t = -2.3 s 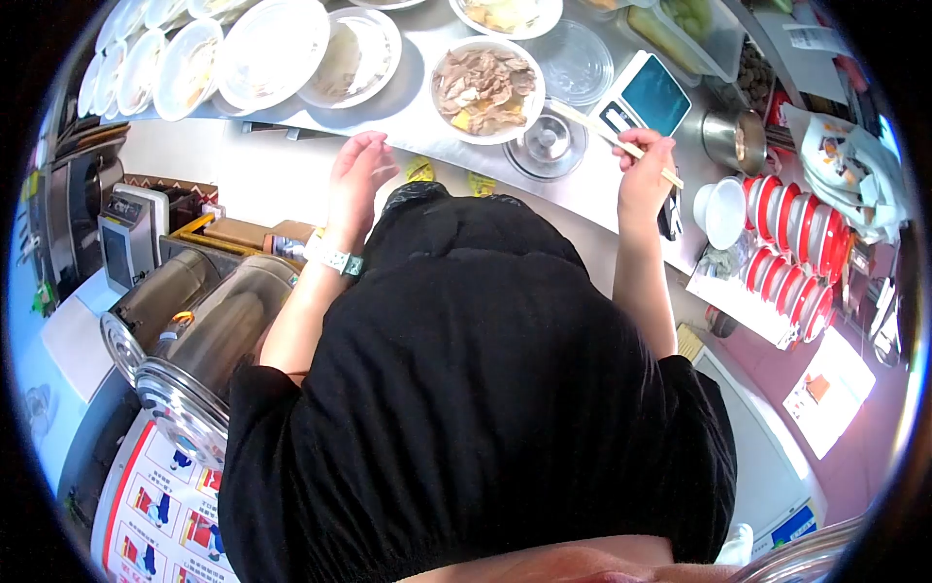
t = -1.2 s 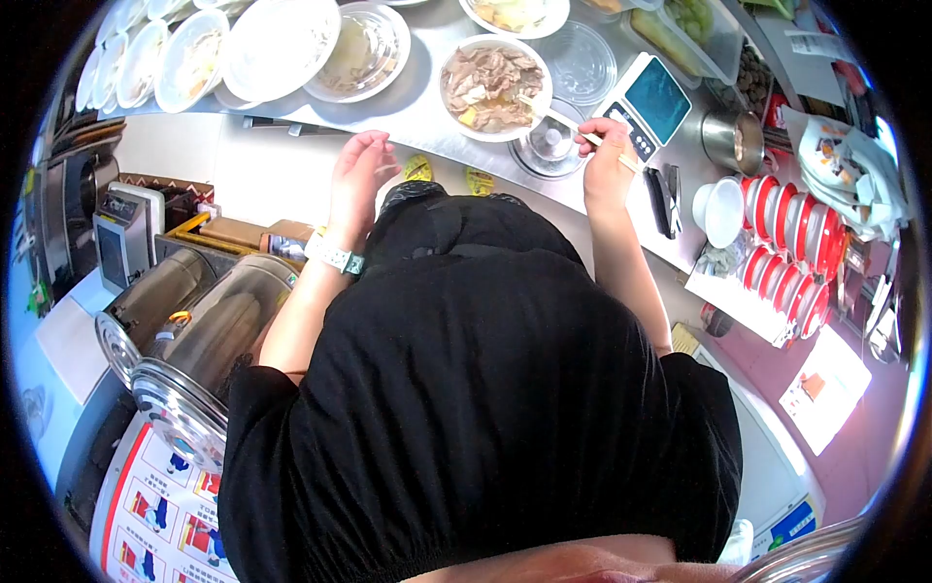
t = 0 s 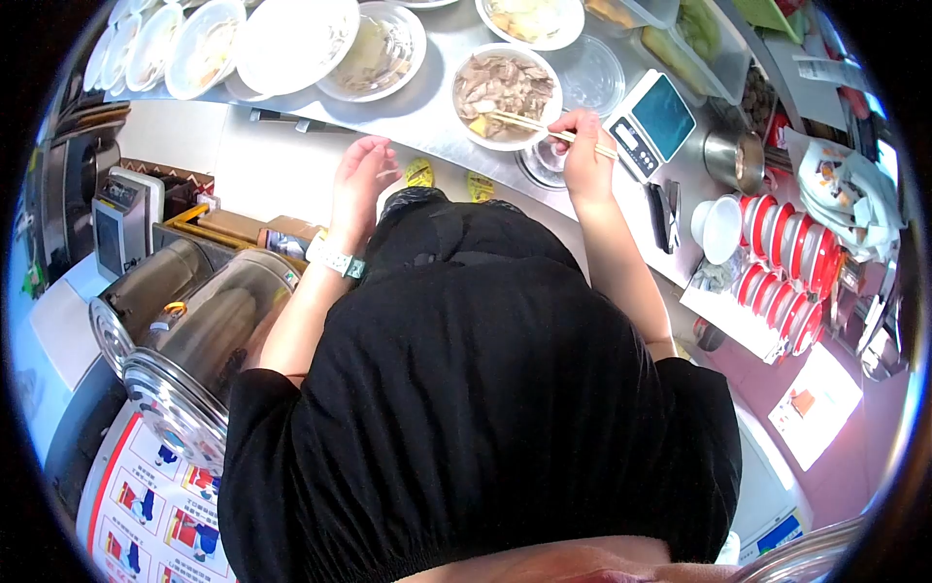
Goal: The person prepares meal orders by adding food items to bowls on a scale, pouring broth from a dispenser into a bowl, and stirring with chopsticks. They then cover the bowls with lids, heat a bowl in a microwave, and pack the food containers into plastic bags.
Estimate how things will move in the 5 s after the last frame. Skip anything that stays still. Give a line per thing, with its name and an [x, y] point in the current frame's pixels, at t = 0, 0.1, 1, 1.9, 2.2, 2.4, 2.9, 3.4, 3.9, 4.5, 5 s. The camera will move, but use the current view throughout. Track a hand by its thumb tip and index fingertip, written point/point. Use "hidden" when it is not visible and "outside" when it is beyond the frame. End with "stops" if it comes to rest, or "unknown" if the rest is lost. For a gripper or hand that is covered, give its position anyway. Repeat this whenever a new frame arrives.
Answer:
wooden chopsticks: [550, 131] [554, 137] [568, 135] [542, 95] [555, 108] [581, 106] [589, 128] [571, 161] [565, 155] [543, 145] [549, 144]
right hand: [584, 115]/[553, 132] [592, 118]/[556, 133] [591, 119]/[567, 129] [561, 90]/[543, 95] [570, 99]/[551, 106] [598, 102]/[578, 105] [610, 126]/[586, 128] [598, 162]/[578, 165] [593, 156]/[570, 160] [565, 135]/[542, 141] [568, 135]/[548, 142]

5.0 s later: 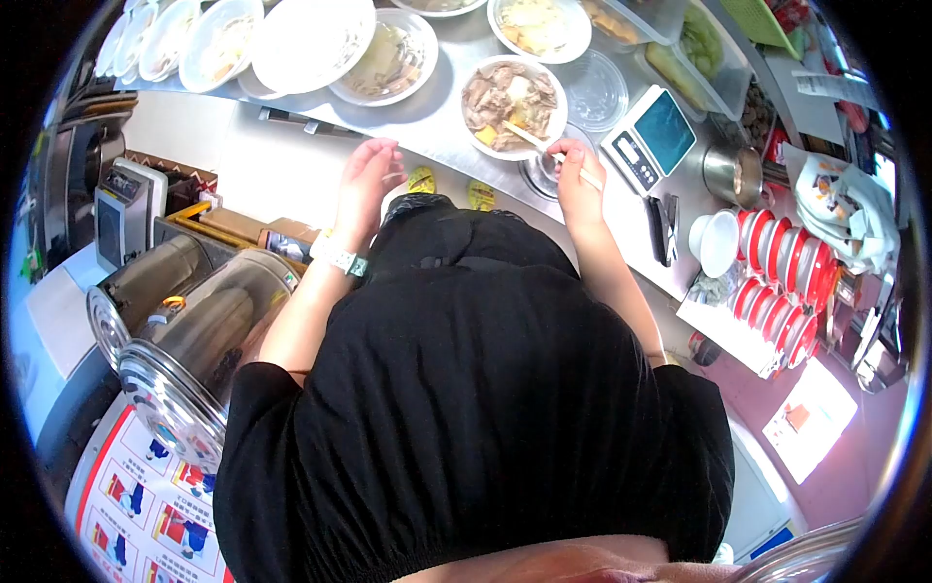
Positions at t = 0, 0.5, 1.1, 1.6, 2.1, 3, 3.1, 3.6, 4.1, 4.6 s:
wooden chopsticks: [553, 154] [545, 145] [527, 130] [523, 104] [527, 100] [580, 164] [575, 166] [590, 168] [574, 127] [612, 148]
left hand: [387, 151]/[394, 146] [384, 152]/[390, 145] [383, 152]/[388, 145] [381, 151]/[387, 145] [379, 153]/[386, 147] [383, 148]/[389, 143] [384, 149]/[390, 145] [379, 150]/[385, 146] [388, 143]/[394, 141] [420, 128]/[426, 125]
right hand: [572, 146]/[553, 153] [564, 139]/[547, 145] [541, 125]/[526, 130] [533, 98]/[519, 105] [536, 86]/[526, 91] [595, 154]/[577, 163] [596, 154]/[577, 164] [608, 153]/[588, 161] [585, 122]/[577, 119] [622, 151]/[609, 146]

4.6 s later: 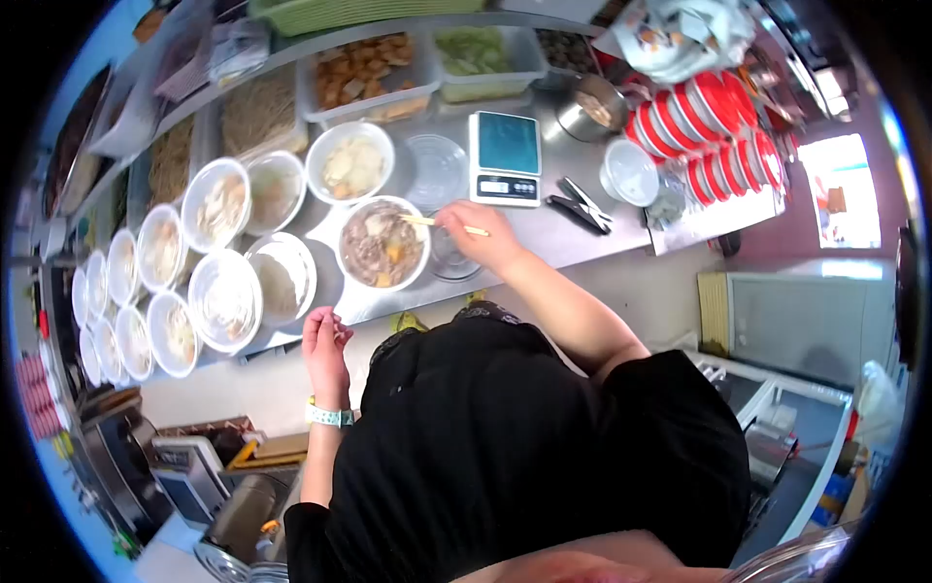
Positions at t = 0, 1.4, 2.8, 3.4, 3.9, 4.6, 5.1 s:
wooden chopsticks: [444, 224] [518, 22] hidden hidden hidden hidden hidden
clear plastic lid: [433, 171] [433, 171] [433, 171] [433, 171] [428, 172] [389, 239] [373, 261]
left hand: [327, 319]/[330, 313] [484, 24]/[505, 13] [444, 237]/[448, 236] [326, 324]/[326, 319] [355, 319]/[353, 306] [357, 298]/[359, 298] [343, 298]/[349, 298]
right hand: [450, 221]/[444, 223] [524, 21]/[511, 9] [540, 255]/[529, 257] [473, 236]/[469, 228] [457, 151]/[465, 141] [418, 267]/[421, 259] [389, 309]/[381, 298]

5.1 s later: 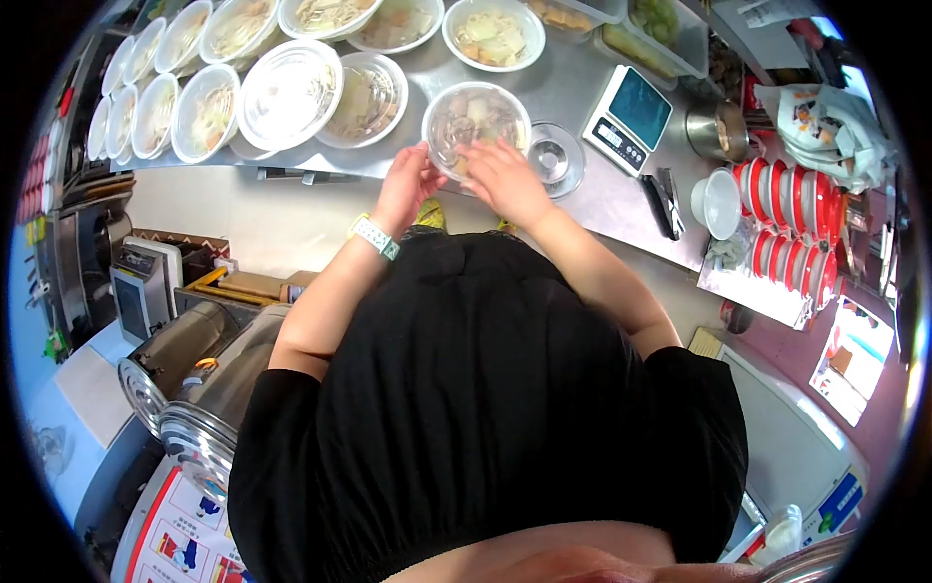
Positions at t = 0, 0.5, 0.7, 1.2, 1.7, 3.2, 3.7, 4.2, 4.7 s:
white bowl of sliced meat soup: [476, 133] [478, 130] [479, 131] [478, 132] [480, 135] [503, 134] [509, 142] [517, 151] [527, 139]
clear plastic lid: [476, 130] [477, 127] [479, 127] [478, 128] [482, 131] [510, 131] [515, 141] [521, 148] [530, 137]
left hand: [424, 149]/[430, 153] [431, 146]/[430, 144] [438, 149]/[424, 128] [477, 171]/[446, 113] [479, 182]/[445, 115] [464, 101]/[471, 106] [489, 93]/[491, 99] [498, 103]/[499, 112] [498, 163]/[498, 118]
right hand: [470, 183]/[469, 168] [491, 161]/[486, 146] [507, 154]/[510, 127] [501, 159]/[513, 125] [505, 171]/[505, 159] [519, 87]/[511, 85] [498, 98]/[494, 96] [519, 107]/[513, 106] [551, 155]/[558, 112]

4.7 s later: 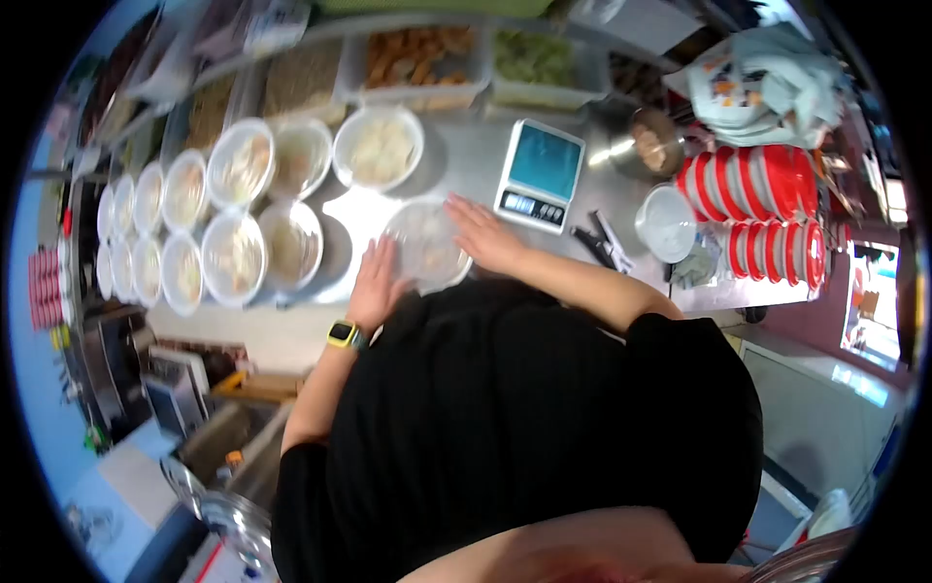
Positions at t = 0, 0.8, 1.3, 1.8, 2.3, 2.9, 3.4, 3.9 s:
round steel pot lid: [489, 250] [497, 253] [493, 251] [586, 202] [649, 143] stops
left hand: [400, 279]/[387, 242] [421, 297]/[383, 239] [457, 316]/[461, 291] [499, 281]/[493, 265] [539, 195]/[511, 175] [544, 206]/[532, 181] [540, 215]/[541, 200] [548, 202]/[548, 189]
right hand: [452, 252]/[447, 210] [495, 262]/[522, 230] [506, 267]/[538, 242] [617, 236]/[614, 219] [656, 178]/[655, 149] [829, 147]/[830, 143] [818, 110]/[812, 98] [816, 114]/[812, 107]

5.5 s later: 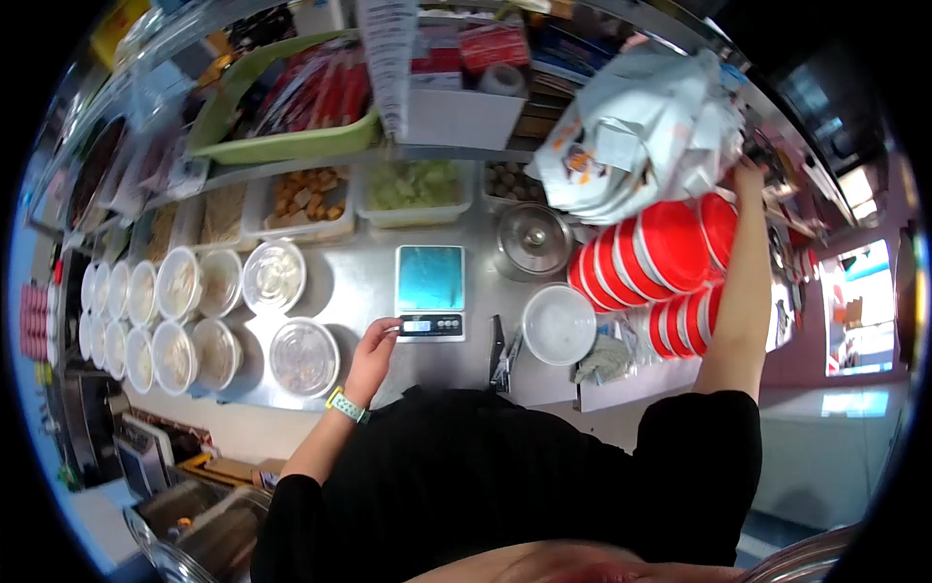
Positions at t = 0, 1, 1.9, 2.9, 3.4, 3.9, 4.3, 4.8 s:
white bowl of sliced meat soup: [304, 359] [304, 359] [304, 359] [304, 359] [300, 359] [337, 326] stops
clear plastic lid: [304, 357] [304, 357] [304, 357] [304, 357] [299, 358] [335, 326] stops
white plastic bag: hidden [720, 143] [782, 278] [293, 431] [238, 406] [282, 358] [269, 362] [271, 348]
left hand: [395, 335]/[401, 324] [388, 344]/[395, 330] [422, 360]/[424, 344] [266, 443]/[273, 438] [207, 412]/[211, 397] [261, 350]/[253, 349] [263, 372]/[258, 358] [306, 344]/[305, 335]
right hand: [732, 164]/[732, 155] [732, 151]/[726, 142] [799, 268]/[804, 288] [409, 365]/[407, 357] [325, 357]/[334, 353] [371, 317]/[375, 319] [513, 93]/[569, 59] unknown

